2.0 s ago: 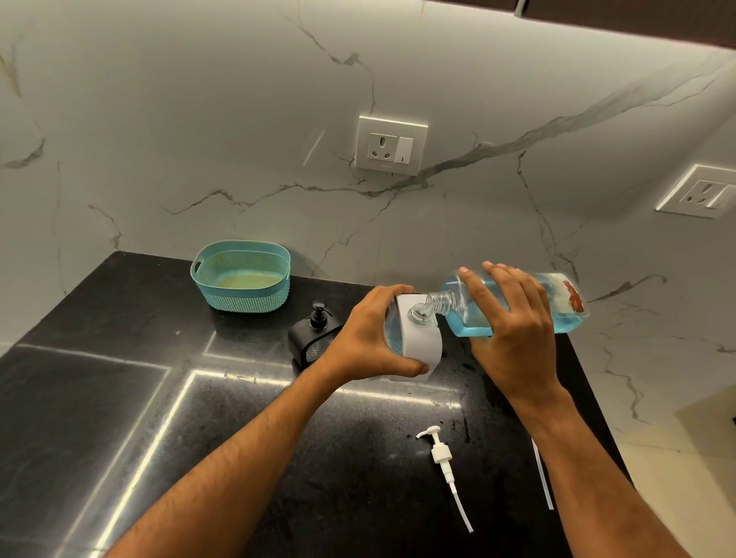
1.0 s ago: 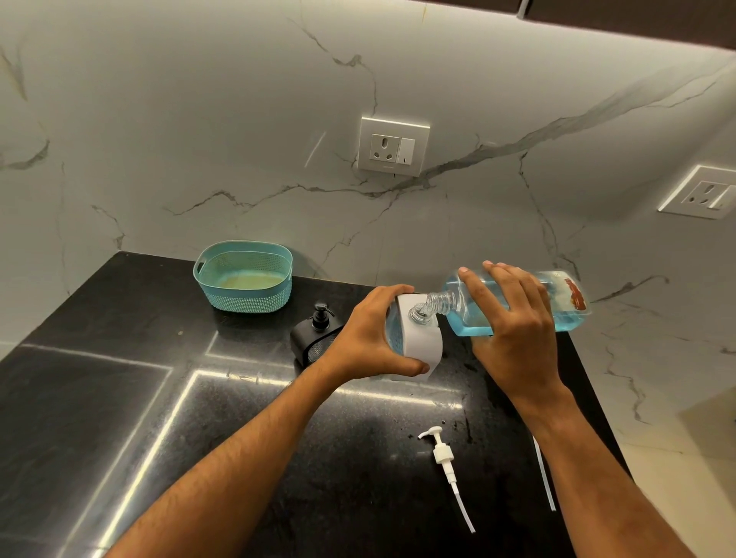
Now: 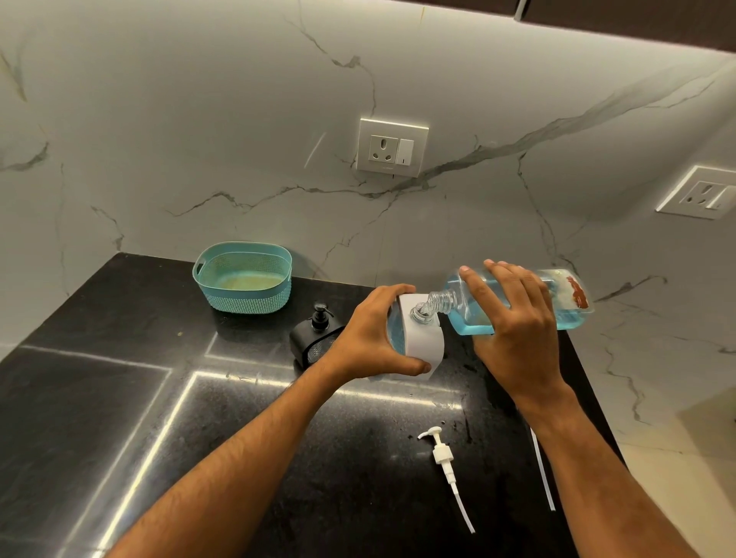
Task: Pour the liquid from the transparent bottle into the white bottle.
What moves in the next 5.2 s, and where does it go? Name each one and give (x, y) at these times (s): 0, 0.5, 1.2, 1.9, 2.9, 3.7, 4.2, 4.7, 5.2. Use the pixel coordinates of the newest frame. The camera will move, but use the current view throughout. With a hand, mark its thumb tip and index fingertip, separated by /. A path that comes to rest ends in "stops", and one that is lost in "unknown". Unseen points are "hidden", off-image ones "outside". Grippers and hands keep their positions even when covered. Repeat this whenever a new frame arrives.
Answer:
transparent bottle of blue liquid: (514, 301) (515, 302) (515, 302) (516, 300) (516, 299) (511, 302) (499, 308) (473, 313) (480, 330)
right hand: (474, 320)/(477, 266) (475, 322)/(478, 266) (476, 322)/(478, 268) (476, 320)/(476, 266) (479, 320)/(477, 265) (474, 322)/(475, 266) (466, 326)/(476, 268) (453, 326)/(482, 279) (452, 334)/(489, 297)

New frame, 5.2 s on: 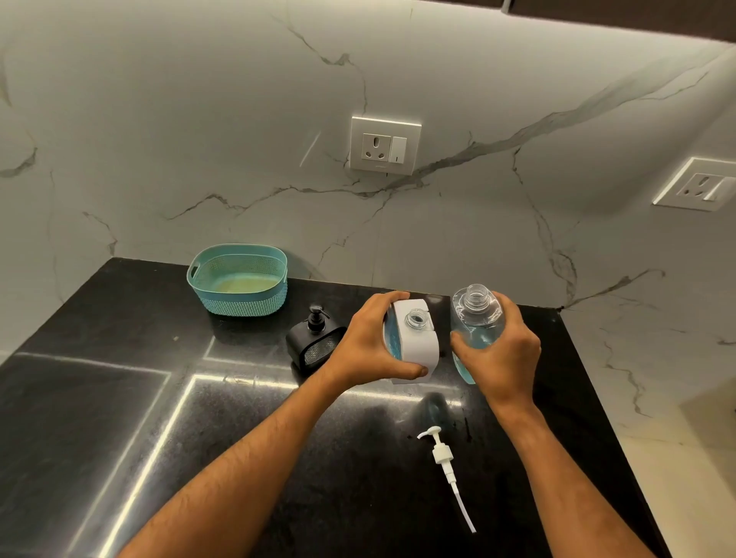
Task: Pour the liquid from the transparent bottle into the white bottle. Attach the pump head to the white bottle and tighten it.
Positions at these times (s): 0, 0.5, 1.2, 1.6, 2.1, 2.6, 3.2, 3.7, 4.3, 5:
transparent bottle of blue liquid: (477, 329) (483, 347) (486, 370) (489, 372) (489, 374) stops
white dispenser bottle: (413, 339) (400, 356) (390, 379) (388, 385) stops
white pump head with tube: (444, 460) (444, 460) (444, 460) (444, 460) (444, 460) (444, 460) (444, 460) (446, 454) (445, 452) (443, 404)
left hand: (425, 365)/(408, 297) (412, 383)/(397, 318) (400, 409)/(387, 345) (395, 415)/(387, 353) (392, 417)/(385, 351) (391, 420)/(382, 348) (394, 424)/(371, 354) (393, 433)/(370, 367) (398, 425)/(378, 368) (392, 406)/(367, 351)
right hand: (449, 333)/(486, 296) (456, 348)/(495, 318) (463, 369)/(506, 346) (465, 372)/(521, 348) (462, 374)/(529, 349) (466, 393)/(519, 379) (460, 420)/(482, 414) (428, 448)/(443, 427) (429, 453)/(435, 434) (430, 404)/(442, 390)

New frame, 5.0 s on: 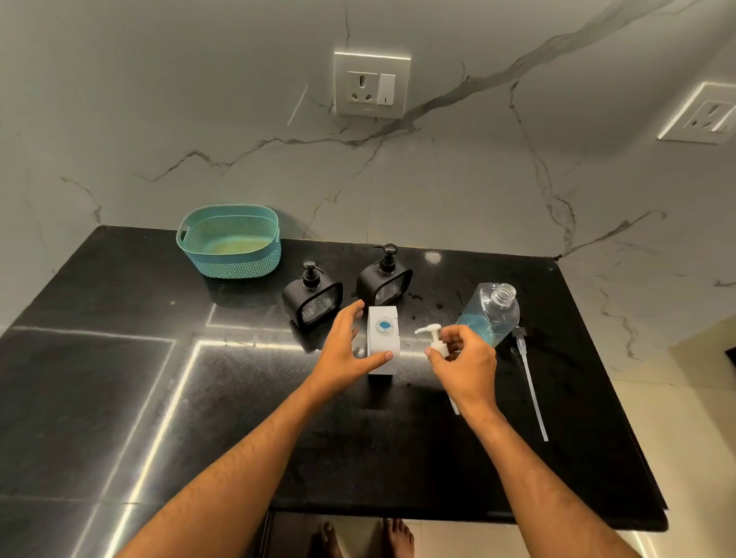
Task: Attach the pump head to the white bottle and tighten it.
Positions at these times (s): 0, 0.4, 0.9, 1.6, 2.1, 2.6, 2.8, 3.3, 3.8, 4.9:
white pump head with tube: (439, 350) (426, 286) (400, 271) (392, 301) (387, 315) stops
left hand: (390, 355)/(364, 305) (386, 341)/(358, 290) (387, 342)/(359, 291) (391, 358)/(369, 305) (392, 358)/(375, 304) stops
right hand: (427, 352)/(439, 338) (416, 287)/(435, 268) (393, 270)/(414, 250) (384, 307)/(400, 284) (381, 325)/(392, 299) (377, 333)/(390, 296) (372, 332)/(390, 296) (372, 329)/(385, 311) (364, 326)/(390, 318) (381, 334)/(393, 310)

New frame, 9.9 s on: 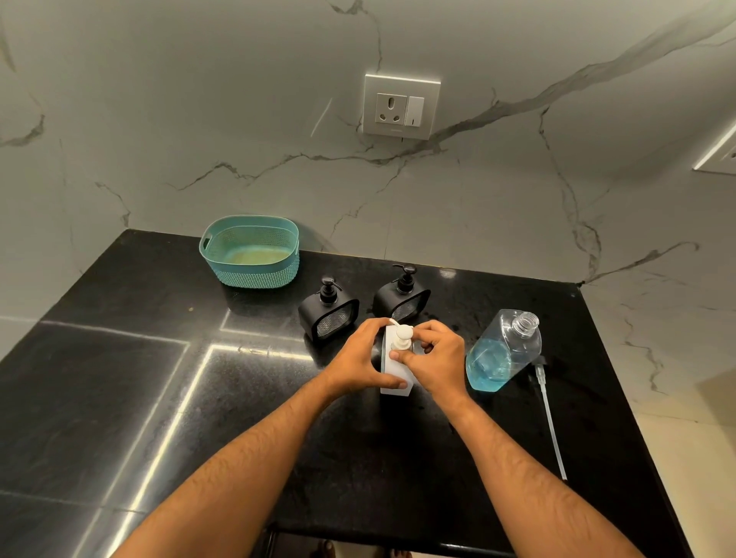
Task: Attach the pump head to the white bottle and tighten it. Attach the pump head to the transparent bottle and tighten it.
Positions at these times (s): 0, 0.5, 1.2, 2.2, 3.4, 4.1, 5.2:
black pump head with tube: (545, 398) (545, 398) (545, 398) (545, 398) (545, 398) (540, 376) (619, 297)
left hand: (405, 383)/(395, 325) (404, 383)/(395, 324) (406, 383)/(399, 324) (411, 378)/(386, 309) (530, 376)/(504, 305) (519, 373)/(505, 317) (528, 371)/(505, 309)
right hand: (390, 354)/(403, 331) (391, 354)/(403, 335) (390, 352)/(403, 337) (399, 351)/(417, 323) (555, 355)/(564, 344) (532, 360)/(547, 351) (615, 286)/(640, 272)

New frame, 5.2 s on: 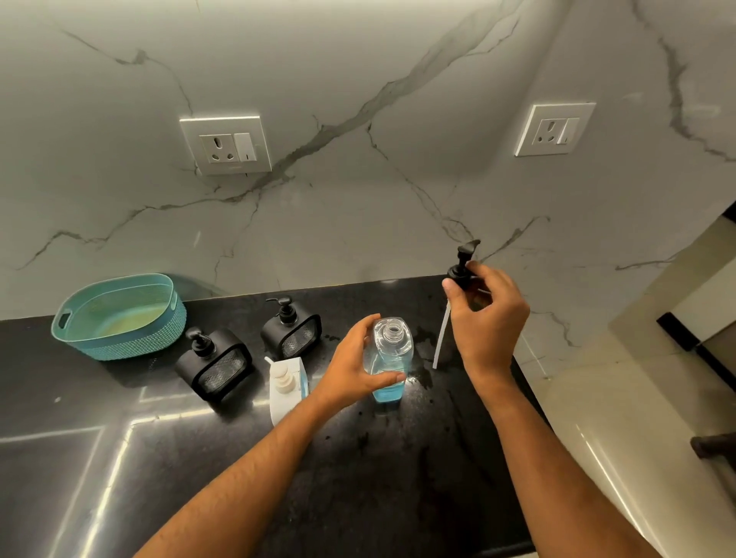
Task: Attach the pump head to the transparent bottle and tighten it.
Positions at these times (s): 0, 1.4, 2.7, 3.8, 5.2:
black pump head with tube: (453, 290) (407, 286) (395, 322) stops
right hand: (448, 280)/(465, 263) (403, 290)/(415, 268) (391, 333)/(398, 308) (385, 340)/(402, 308) (378, 334)/(399, 311)

